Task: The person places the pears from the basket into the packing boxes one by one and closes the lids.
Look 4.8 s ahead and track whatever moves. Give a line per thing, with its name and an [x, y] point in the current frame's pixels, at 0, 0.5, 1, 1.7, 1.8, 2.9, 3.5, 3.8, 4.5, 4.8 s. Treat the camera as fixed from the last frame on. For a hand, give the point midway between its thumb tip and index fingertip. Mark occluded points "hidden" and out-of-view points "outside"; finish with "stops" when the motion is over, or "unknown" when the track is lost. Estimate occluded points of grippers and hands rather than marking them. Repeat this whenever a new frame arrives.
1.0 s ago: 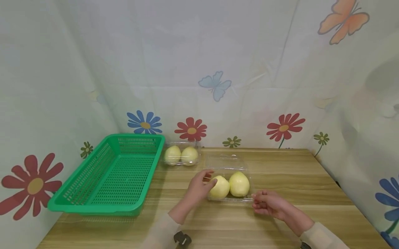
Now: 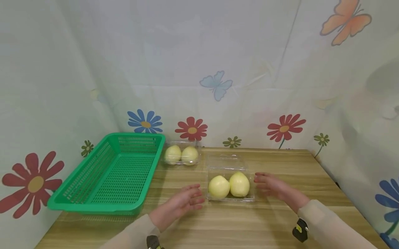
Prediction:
left hand: [197, 186] [200, 187] [203, 188] [204, 187] [204, 187] [204, 188] [203, 185] [206, 191] stops
right hand: [251, 175] [246, 165] [242, 163] [242, 158] [242, 157] [245, 166] [248, 175] stops

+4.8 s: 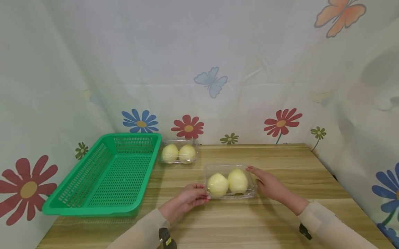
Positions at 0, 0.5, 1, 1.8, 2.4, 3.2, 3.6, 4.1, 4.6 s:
clear plastic clamshell box: [229, 183] [229, 182] [229, 182] [228, 182] [229, 182] [226, 175] [225, 172] [224, 166] [223, 161]
pale yellow pear: [217, 185] [217, 185] [217, 185] [217, 185] [218, 185] [216, 177] [216, 175] [215, 168] [214, 162]
left hand: [205, 189] [203, 188] [203, 188] [203, 188] [191, 186] [184, 191] stops
right hand: [247, 172] [251, 180] [247, 192] [246, 193] [246, 193] [241, 185] [240, 182] [238, 174] [236, 167]

